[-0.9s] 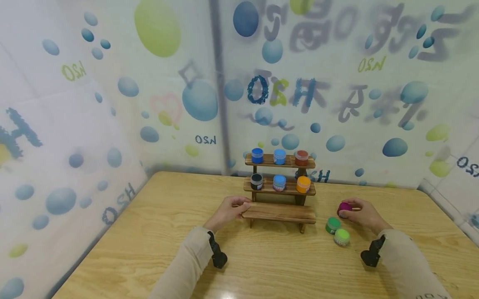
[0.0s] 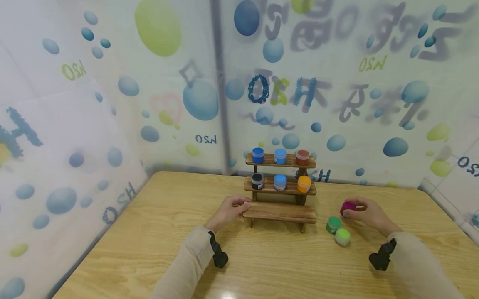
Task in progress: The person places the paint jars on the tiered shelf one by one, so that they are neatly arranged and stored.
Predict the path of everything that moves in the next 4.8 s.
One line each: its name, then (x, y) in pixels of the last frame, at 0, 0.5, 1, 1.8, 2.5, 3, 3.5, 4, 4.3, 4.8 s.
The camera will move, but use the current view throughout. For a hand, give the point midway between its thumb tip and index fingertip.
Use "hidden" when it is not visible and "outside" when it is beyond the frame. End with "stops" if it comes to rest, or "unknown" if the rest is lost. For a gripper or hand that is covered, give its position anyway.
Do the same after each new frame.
magenta paint jar: (348, 208) (346, 205) (331, 209) (309, 210) (306, 212) stops
right hand: (341, 206) (340, 202) (324, 206) (302, 209) (298, 210) (298, 210) (298, 211) (298, 211) (302, 210) (323, 208)

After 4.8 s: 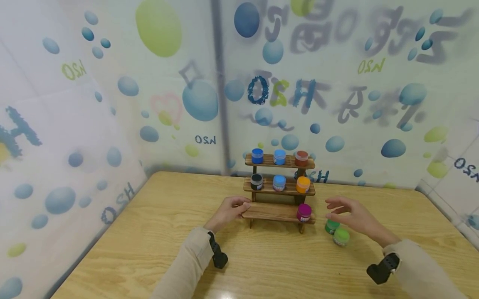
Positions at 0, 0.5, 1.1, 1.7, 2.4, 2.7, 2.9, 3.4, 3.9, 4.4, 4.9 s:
lime green paint jar: (341, 237) (341, 237) (341, 237) (341, 236) (341, 236) (342, 237) (343, 236) (337, 228) (312, 225) (289, 212) (282, 208)
right hand: (322, 208) (335, 218) (336, 230) (335, 233) (334, 234) (335, 234) (336, 233) (330, 225) (305, 223) (282, 211) (275, 207)

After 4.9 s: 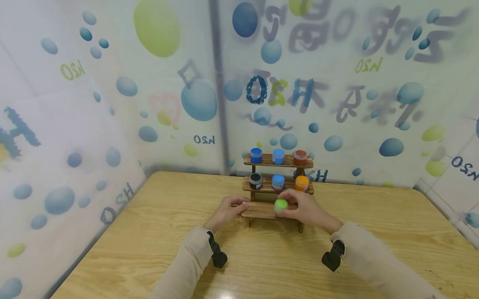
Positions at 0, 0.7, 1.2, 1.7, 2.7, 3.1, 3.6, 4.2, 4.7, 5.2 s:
right hand: (274, 206) (271, 206) (270, 207) (270, 207) (277, 201) (296, 194) (319, 200) (329, 213) (323, 220) (324, 221)

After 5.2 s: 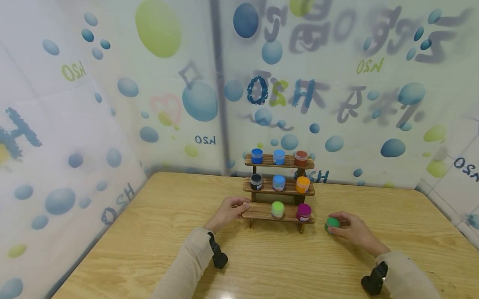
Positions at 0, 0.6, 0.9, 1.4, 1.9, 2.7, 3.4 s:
dark green paint jar: (332, 225) (338, 215) (332, 211) (301, 213) (267, 215) (254, 209) (254, 207)
right hand: (325, 222) (330, 210) (324, 207) (293, 210) (260, 214) (247, 207) (247, 205)

